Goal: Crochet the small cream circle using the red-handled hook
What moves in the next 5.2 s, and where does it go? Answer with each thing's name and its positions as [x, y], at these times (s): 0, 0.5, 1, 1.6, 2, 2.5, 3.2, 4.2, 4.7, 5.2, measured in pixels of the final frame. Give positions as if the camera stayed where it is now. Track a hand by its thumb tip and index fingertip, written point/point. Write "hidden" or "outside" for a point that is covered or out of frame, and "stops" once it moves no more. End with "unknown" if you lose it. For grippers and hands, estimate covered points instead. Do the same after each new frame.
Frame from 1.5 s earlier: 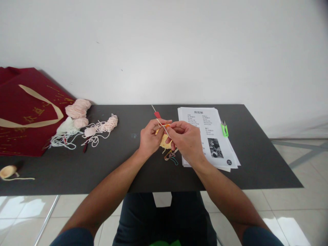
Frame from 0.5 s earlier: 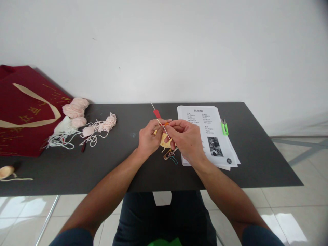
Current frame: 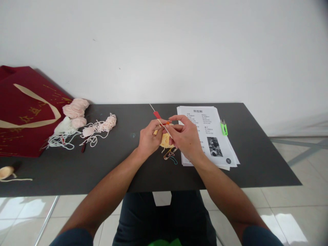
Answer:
red-handled crochet hook: [157, 115] [157, 116] [157, 116] [160, 116] [160, 116] [159, 115] [169, 111] [177, 118] stops
small cream crochet circle with orange marker: [161, 130] [160, 131] [161, 131] [163, 129] [164, 128] [164, 128] [163, 119] [161, 124] [161, 126] [158, 124]
left hand: [163, 127]/[164, 122] [163, 127]/[167, 123] [166, 129]/[169, 124] [167, 128]/[171, 127] [167, 127]/[170, 126] [166, 125]/[167, 122] [168, 115]/[167, 108] [165, 119]/[162, 111] [165, 120]/[158, 107] [162, 118]/[156, 107]
right hand: [163, 124]/[169, 122] [167, 122]/[171, 125] [169, 125]/[173, 129] [170, 125]/[174, 129] [170, 125]/[173, 128] [171, 123]/[175, 127] [174, 106]/[178, 109] [173, 115]/[173, 117] [170, 118]/[176, 118] [170, 118]/[172, 116]

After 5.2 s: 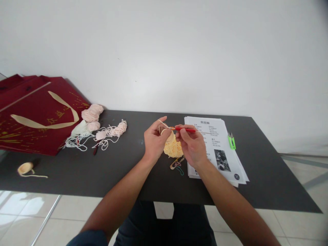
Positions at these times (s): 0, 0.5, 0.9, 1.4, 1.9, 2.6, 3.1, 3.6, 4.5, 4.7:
red-handled crochet hook: [186, 130] [191, 128] [195, 129] [192, 129] [196, 131] [189, 145] [182, 143] [186, 135] [196, 131] [196, 130]
right hand: [180, 130]/[182, 128] [187, 125]/[187, 128] [190, 127]/[192, 129] [188, 127]/[188, 128] [190, 129]/[191, 130] [179, 140]/[178, 138] [174, 139]/[172, 134] [177, 134]/[179, 130] [186, 131]/[189, 132] [188, 129]/[191, 130]

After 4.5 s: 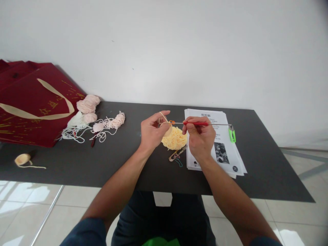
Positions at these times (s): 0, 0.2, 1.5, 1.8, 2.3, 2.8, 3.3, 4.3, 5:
red-handled crochet hook: [197, 123] [197, 122] [184, 132] [188, 122] [195, 122] [194, 124] [186, 122] [191, 123] [195, 126]
small cream crochet circle with orange marker: [167, 128] [167, 128] [165, 126] [166, 128] [164, 130] [159, 135] [168, 126] stops
left hand: [169, 124]/[170, 113] [169, 123]/[170, 114] [169, 118]/[166, 109] [172, 121]/[169, 110] [169, 124]/[168, 110] [165, 129]/[171, 121] [172, 123]/[172, 120] [172, 125]/[171, 114] [171, 124]/[169, 115]
right hand: [186, 122]/[189, 123] [188, 121]/[192, 122] [175, 130]/[176, 126] [182, 122]/[184, 121] [187, 122]/[190, 122] [188, 125]/[190, 124] [183, 121]/[185, 120] [184, 122]/[187, 123] [186, 124]/[190, 125]

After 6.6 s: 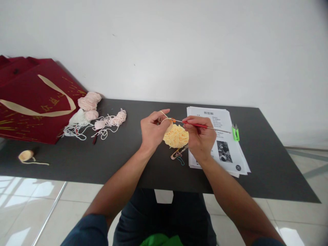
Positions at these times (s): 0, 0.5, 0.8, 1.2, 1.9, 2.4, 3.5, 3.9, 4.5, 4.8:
red-handled crochet hook: [195, 124] [200, 119] [200, 118] [201, 119] [199, 119] [193, 118] [198, 118] [198, 118] [188, 120] [189, 120]
left hand: [169, 120]/[170, 111] [172, 122]/[172, 112] [173, 121]/[173, 112] [174, 120]/[173, 112] [175, 120]/[174, 113] [175, 120]/[173, 114] [173, 119]/[174, 116] [174, 119]/[174, 116] [178, 123]/[177, 115] [177, 124]/[176, 113]
right hand: [186, 123]/[189, 123] [192, 118]/[197, 119] [192, 118]/[197, 119] [193, 118]/[197, 119] [191, 118]/[196, 119] [189, 115]/[190, 117] [192, 116]/[197, 118] [192, 117]/[197, 118] [185, 118]/[186, 118] [184, 118]/[186, 118]

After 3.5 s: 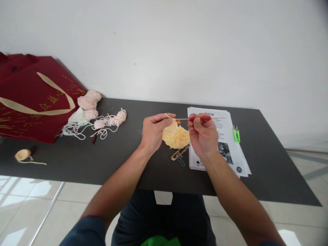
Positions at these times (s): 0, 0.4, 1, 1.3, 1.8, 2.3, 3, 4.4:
red-handled crochet hook: [199, 119] [200, 119] [189, 121] [190, 121] [190, 121] [190, 126] [193, 120] [199, 120]
small cream crochet circle with orange marker: [171, 126] [171, 126] [173, 128] [174, 127] [173, 126] [172, 126] [170, 127] [163, 130]
left hand: [174, 120]/[175, 116] [175, 119]/[175, 116] [179, 124]/[178, 115] [178, 125]/[177, 113] [178, 121]/[174, 110] [177, 119]/[172, 108] [176, 121]/[173, 108] [170, 126]/[174, 117]
right hand: [194, 117]/[199, 119] [194, 117]/[198, 119] [186, 119]/[187, 118] [186, 119]/[187, 118] [186, 119]/[187, 118] [183, 124]/[183, 122] [188, 119]/[190, 118] [194, 120]/[197, 120]

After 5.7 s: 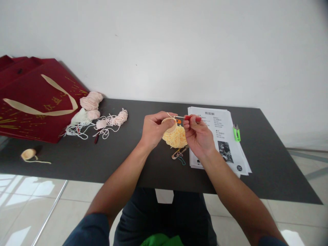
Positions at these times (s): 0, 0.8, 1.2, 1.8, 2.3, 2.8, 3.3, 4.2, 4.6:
red-handled crochet hook: [193, 119] [190, 119] [190, 119] [189, 121] [198, 119] [224, 134] [244, 136] [201, 135] [207, 130]
small cream crochet circle with orange marker: [171, 124] [173, 126] [172, 125] [174, 126] [183, 126] [205, 144] [228, 144] [198, 148] [203, 140]
pale yellow yarn ball: [175, 137] [175, 137] [175, 137] [175, 137] [175, 137] [175, 137] [175, 137] [171, 143] [169, 138]
left hand: [176, 121]/[177, 117] [176, 122]/[176, 110] [176, 122]/[178, 120] [178, 122]/[175, 108] [174, 120]/[181, 115] [161, 135]/[168, 126] [169, 128]/[170, 128] [146, 117]/[146, 123] [127, 115]/[129, 120]
right hand: [191, 116]/[192, 119] [187, 116]/[188, 117] [189, 116]/[189, 118] [183, 120]/[188, 118] [187, 121]/[195, 118] [210, 137]/[218, 132] [235, 137]/[241, 135] [192, 144]/[195, 137] [197, 136]/[202, 133]

